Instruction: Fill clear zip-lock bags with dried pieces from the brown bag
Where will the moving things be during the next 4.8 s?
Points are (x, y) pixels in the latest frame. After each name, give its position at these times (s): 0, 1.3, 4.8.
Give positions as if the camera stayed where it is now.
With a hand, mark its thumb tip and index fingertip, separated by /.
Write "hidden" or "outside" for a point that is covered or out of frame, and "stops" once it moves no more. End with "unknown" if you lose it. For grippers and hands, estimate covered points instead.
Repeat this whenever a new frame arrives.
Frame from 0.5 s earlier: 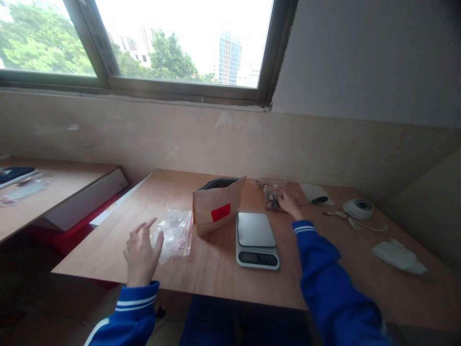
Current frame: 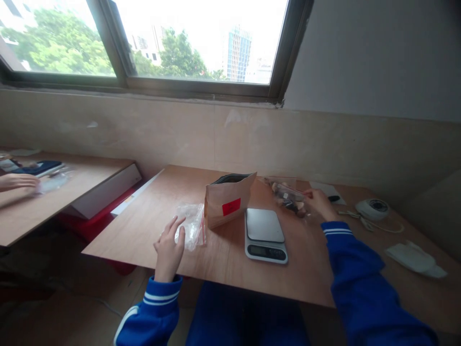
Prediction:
clear zip-lock bag: (292, 201) (226, 258) hidden
left hand: (183, 227)/(186, 220) (233, 252)/(235, 263) unknown
right hand: (307, 196)/(303, 195) (236, 260)/(239, 264) (258, 179)/(259, 174)

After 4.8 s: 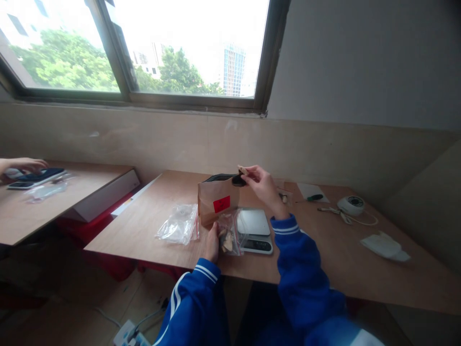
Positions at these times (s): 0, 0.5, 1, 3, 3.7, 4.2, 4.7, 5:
clear zip-lock bag: hidden (229, 235) (229, 237) (225, 233) (226, 233) (226, 232) (227, 228) (225, 226)
handful of dried pieces: (240, 177) (222, 177) hidden hidden hidden hidden hidden hidden
handful of dried pieces: hidden hidden hidden (239, 206) (222, 180) hidden hidden hidden
right hand: (241, 177)/(243, 173) (228, 176)/(221, 175) (242, 191)/(234, 191) (246, 204)/(239, 197) (227, 179)/(220, 179) (238, 227)/(228, 226) (223, 244)/(220, 245) (226, 239)/(226, 240)

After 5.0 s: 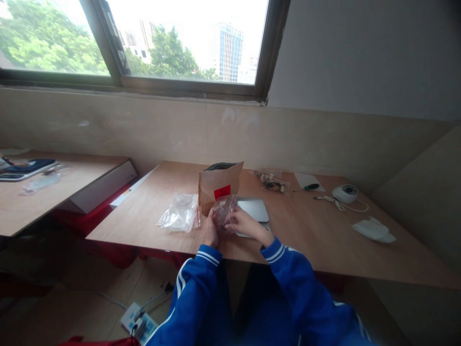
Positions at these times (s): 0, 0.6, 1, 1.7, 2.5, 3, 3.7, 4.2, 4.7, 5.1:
clear zip-lock bag: (225, 214) (226, 216) (226, 217) (231, 218) (178, 206) stops
clear zip-lock bag: (273, 182) (273, 182) (273, 182) (273, 182) (273, 182) (279, 182) (286, 181) (280, 216) (236, 236) (228, 228)
left hand: (214, 209)/(222, 206) (213, 210)/(218, 208) (215, 209)/(223, 207) (214, 200)/(219, 203) (165, 207)/(168, 206) (169, 203)/(164, 198) (193, 206)/(190, 204) (199, 214)/(199, 207) (235, 229)/(233, 240) (229, 229)/(231, 235)
right hand: (227, 226)/(227, 227) (223, 163)/(218, 161) (242, 210)/(244, 199) (242, 232)/(244, 213) (253, 205)/(249, 202) unknown

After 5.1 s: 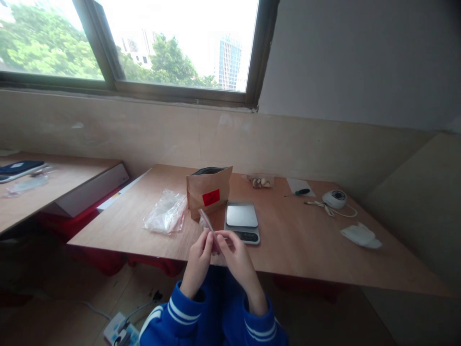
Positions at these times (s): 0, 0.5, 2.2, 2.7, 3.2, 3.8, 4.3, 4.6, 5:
clear zip-lock bag: (210, 234) (214, 239) (224, 227) (224, 231) (222, 231) (219, 232) (215, 226) stops
handful of dried pieces: hidden hidden hidden hidden hidden hidden (235, 216) (227, 166) (204, 169)
right hand: (217, 236)/(214, 236) (216, 238)/(213, 241) (229, 228)/(235, 216) (225, 232)/(217, 216) (224, 233)/(220, 217) (222, 234)/(216, 229) (234, 222)/(230, 213) (223, 174)/(222, 164) (208, 176)/(205, 176)

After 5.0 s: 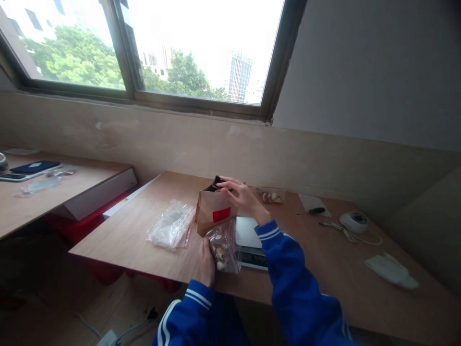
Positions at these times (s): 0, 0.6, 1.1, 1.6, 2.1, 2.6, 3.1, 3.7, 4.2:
handful of dried pieces: hidden hidden hidden hidden hidden hidden (229, 238) (245, 179) (231, 176)
left hand: (206, 238)/(211, 235) (207, 236)/(215, 233) (217, 244)/(212, 230) (217, 242)/(216, 241) stops
right hand: (222, 191)/(217, 190) (239, 233)/(233, 234) (226, 251)/(223, 238) (226, 260)/(221, 235) (225, 246)/(221, 236) (225, 235)/(225, 227) (218, 243)/(221, 233) (236, 183)/(242, 178) (224, 179)/(223, 172)

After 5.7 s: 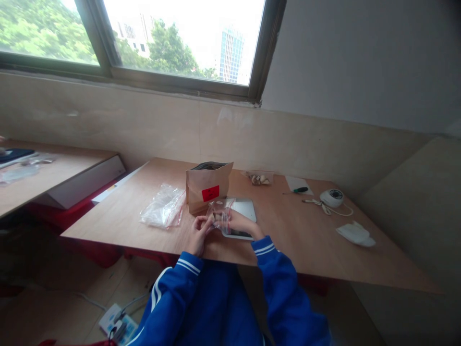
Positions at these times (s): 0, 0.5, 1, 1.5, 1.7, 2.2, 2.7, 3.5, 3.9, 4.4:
clear zip-lock bag: (220, 215) (216, 217) (216, 219) (215, 219) (215, 219) (215, 219) (212, 218) (214, 221) (209, 224) (219, 219)
handful of dried pieces: hidden hidden hidden hidden hidden (218, 212) (229, 216) (220, 151) hidden hidden
left hand: (211, 220)/(208, 220) (209, 218)/(209, 217) (206, 220)/(206, 215) (206, 219)/(204, 214) (206, 219)/(203, 216) (204, 219)/(203, 218) (201, 218)/(199, 217) (201, 218)/(201, 218) (201, 217)/(200, 219) (205, 216)/(202, 214)
right hand: (214, 225)/(208, 218) (223, 214)/(221, 211) (219, 216)/(215, 213) (215, 216)/(210, 213) (212, 218)/(206, 213) (211, 216)/(212, 210) (224, 217)/(224, 213) (214, 153)/(211, 151) (212, 159)/(203, 157) (232, 200)/(235, 199)

